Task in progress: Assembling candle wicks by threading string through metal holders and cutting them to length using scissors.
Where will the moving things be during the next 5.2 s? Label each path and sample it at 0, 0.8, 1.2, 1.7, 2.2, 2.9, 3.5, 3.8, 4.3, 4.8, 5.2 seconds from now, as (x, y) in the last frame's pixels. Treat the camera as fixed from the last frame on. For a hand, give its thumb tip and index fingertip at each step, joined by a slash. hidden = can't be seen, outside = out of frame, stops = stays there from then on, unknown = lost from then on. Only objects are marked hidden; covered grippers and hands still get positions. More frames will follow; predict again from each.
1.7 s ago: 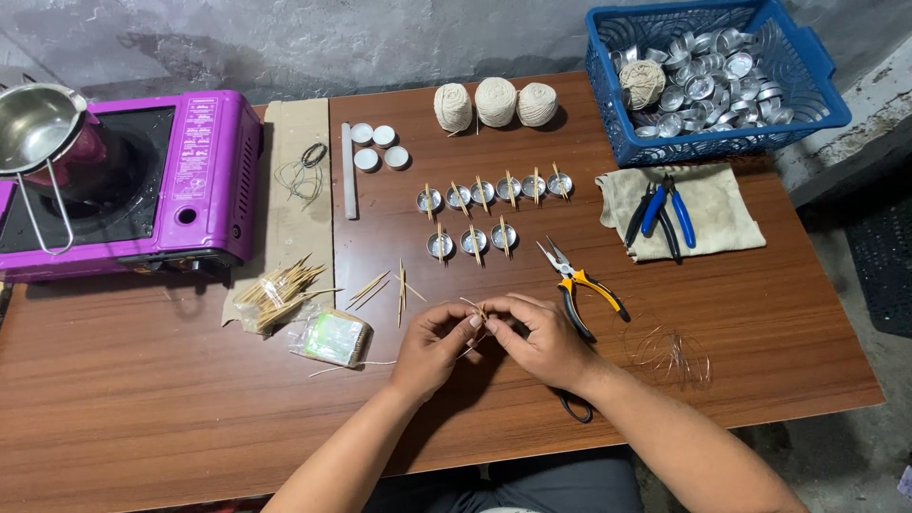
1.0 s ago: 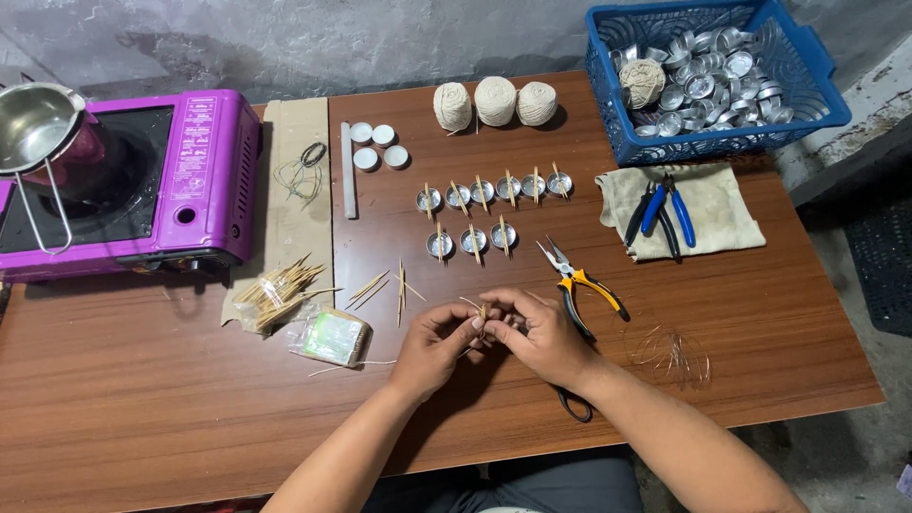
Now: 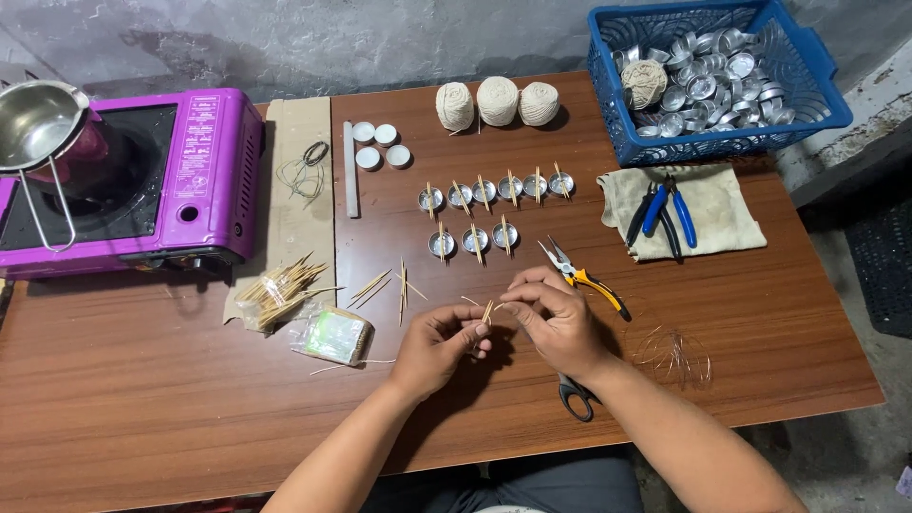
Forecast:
left hand: (485, 325)/(487, 312) (489, 329)/(487, 319) (487, 326)/(481, 314) (489, 327)/(482, 315) (486, 326)/(466, 324) (487, 325)/(467, 323) (495, 335)/(476, 328) (491, 336)/(473, 329) (489, 332)/(470, 328) (491, 335)/(477, 329) (494, 334)/(494, 326)
right hand: (504, 302)/(500, 298) (504, 303)/(502, 301) (494, 313)/(489, 312) (491, 315)/(487, 312) (485, 321)/(480, 323) (498, 322)/(491, 297) (499, 331)/(493, 308) (502, 333)/(493, 311) (505, 317)/(484, 311) (495, 319)/(489, 326) (496, 314)/(489, 318)

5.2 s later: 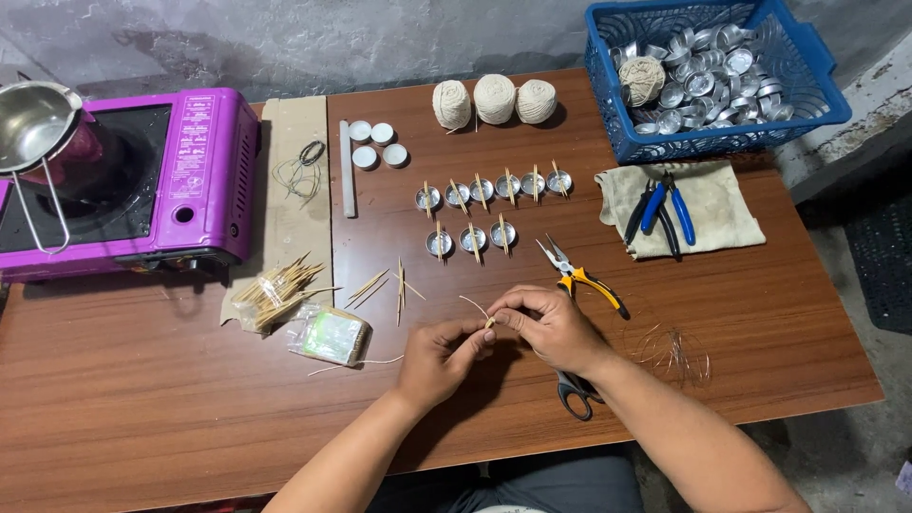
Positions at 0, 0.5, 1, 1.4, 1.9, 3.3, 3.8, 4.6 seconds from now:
right hand: (494, 313)/(488, 316) (552, 287)/(534, 281) (519, 306)/(515, 300) (516, 298)/(511, 300) (511, 297)/(505, 309) (507, 306)/(500, 314) (508, 311)/(504, 319) (501, 319)/(492, 321)

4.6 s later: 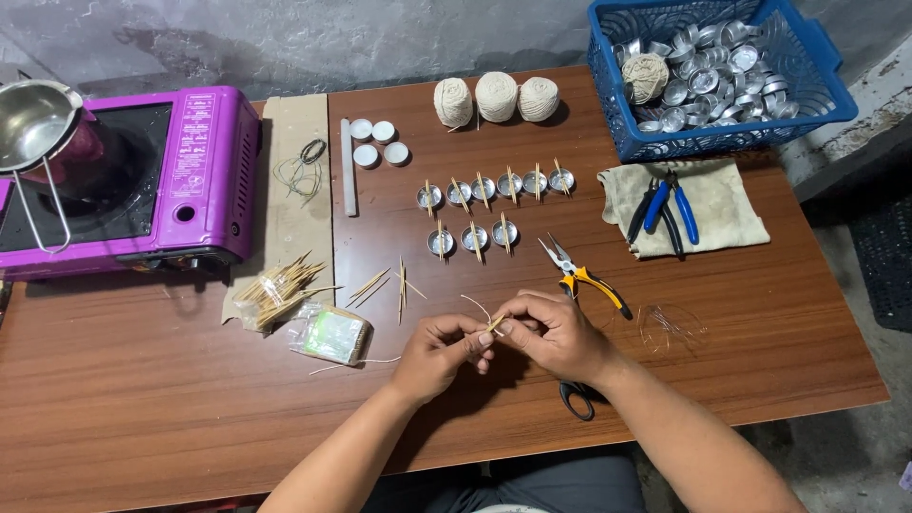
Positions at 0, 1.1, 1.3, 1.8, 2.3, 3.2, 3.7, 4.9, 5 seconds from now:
black-handled scissors: (569, 389) (569, 389) (569, 389) (569, 389) (569, 389) (564, 373) (520, 394) (516, 384) (517, 384)
left hand: (491, 334)/(494, 332) (501, 341)/(500, 330) (501, 338)/(497, 325) (485, 321)/(484, 316) (484, 324)/(482, 321) (481, 327)/(480, 328) stops
right hand: (502, 319)/(493, 321) (500, 327)/(501, 332) (500, 323)/(502, 330) (503, 317)/(499, 321) (517, 331)/(504, 302) (587, 400)/(567, 358) (511, 439)/(506, 408) (500, 414)/(499, 397) (501, 412)/(498, 397)

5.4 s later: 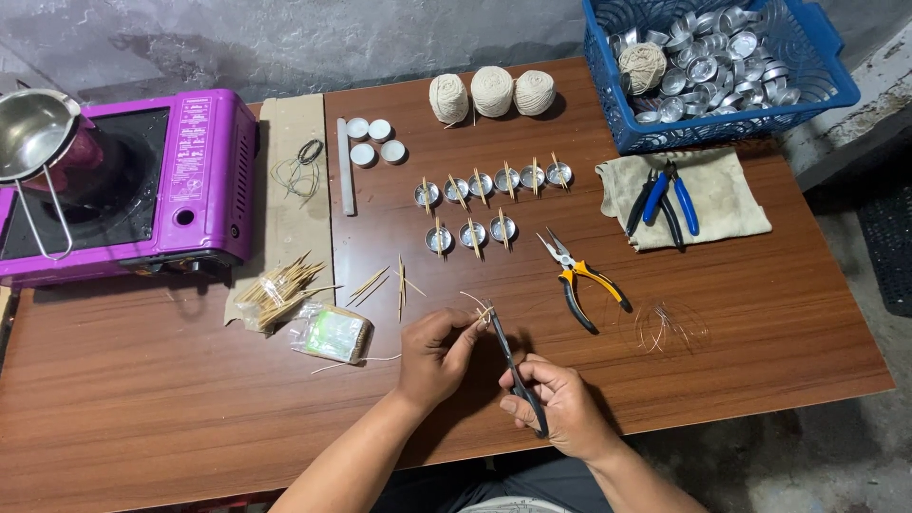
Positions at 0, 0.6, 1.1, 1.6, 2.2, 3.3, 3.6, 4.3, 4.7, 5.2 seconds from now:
black-handled scissors: (516, 376) (517, 373) (516, 373) (516, 374) (521, 370) (562, 348) (563, 348) (553, 351) (550, 342) (550, 342)
right hand: (500, 404)/(501, 387) (501, 404)/(504, 387) (500, 404)/(503, 389) (501, 401)/(504, 387) (497, 392)/(507, 385) (590, 381)/(589, 372) (585, 376)/(591, 371) (576, 377)/(575, 375) (552, 298)/(580, 254) (571, 281)/(569, 252)

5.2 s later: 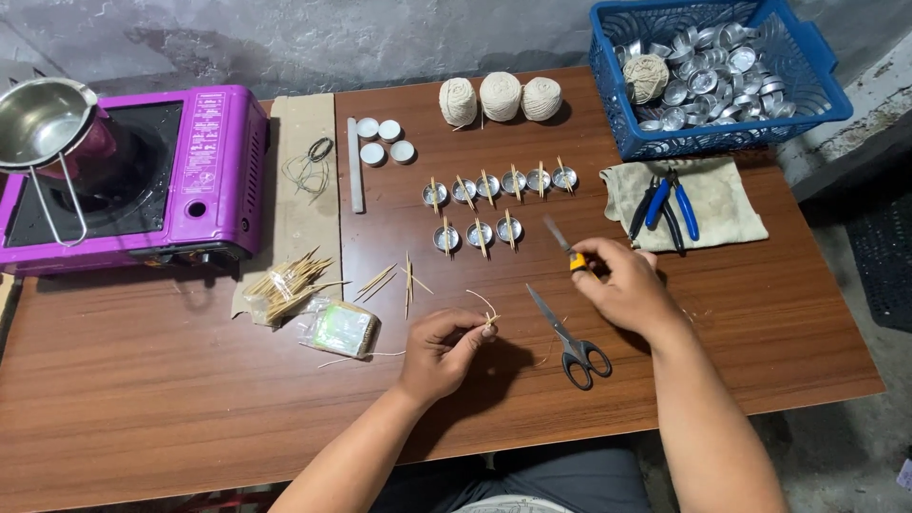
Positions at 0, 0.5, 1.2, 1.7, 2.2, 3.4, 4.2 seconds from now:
yellow and black needle-nose pliers: (581, 264) (652, 226) (546, 361) (543, 370) (543, 369) (536, 380) (520, 392)
right hand: (576, 282)/(574, 254) (661, 225)/(646, 205) (553, 378)/(535, 354) (544, 380)/(531, 365) (544, 378)/(529, 362) (528, 385)/(512, 379) (520, 390)/(504, 401)

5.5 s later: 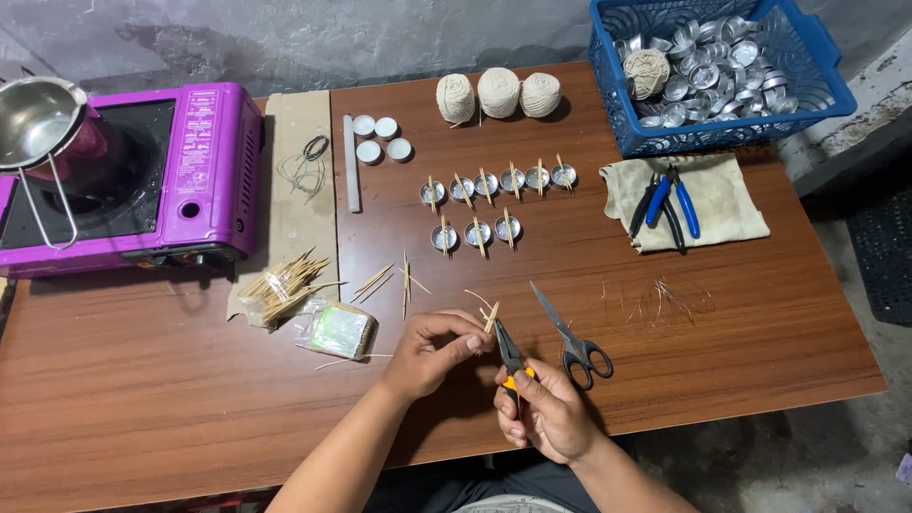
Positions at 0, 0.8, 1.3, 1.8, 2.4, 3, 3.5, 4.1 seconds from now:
toothpick holder with white wick string: (489, 322) (480, 335) (479, 327) (479, 335) (470, 338) (450, 323) (464, 322) (471, 327)
yellow and black needle-nose pliers: (519, 379) (508, 398) (512, 383) (516, 389) (505, 399) (512, 395) (582, 295) (580, 298)
left hand: (481, 341)/(488, 342) (467, 339)/(486, 315) (465, 347)/(471, 337) (490, 354)/(489, 337) (463, 338)/(468, 320) (449, 317)/(446, 280) (461, 313)/(453, 294) (471, 318)/(459, 304)
right hand: (516, 375)/(502, 383) (506, 399)/(492, 408) (510, 384)/(494, 392) (514, 389)/(497, 397) (500, 401)/(487, 409) (518, 397)/(488, 390) (575, 312)/(582, 276) (578, 319)/(578, 284)

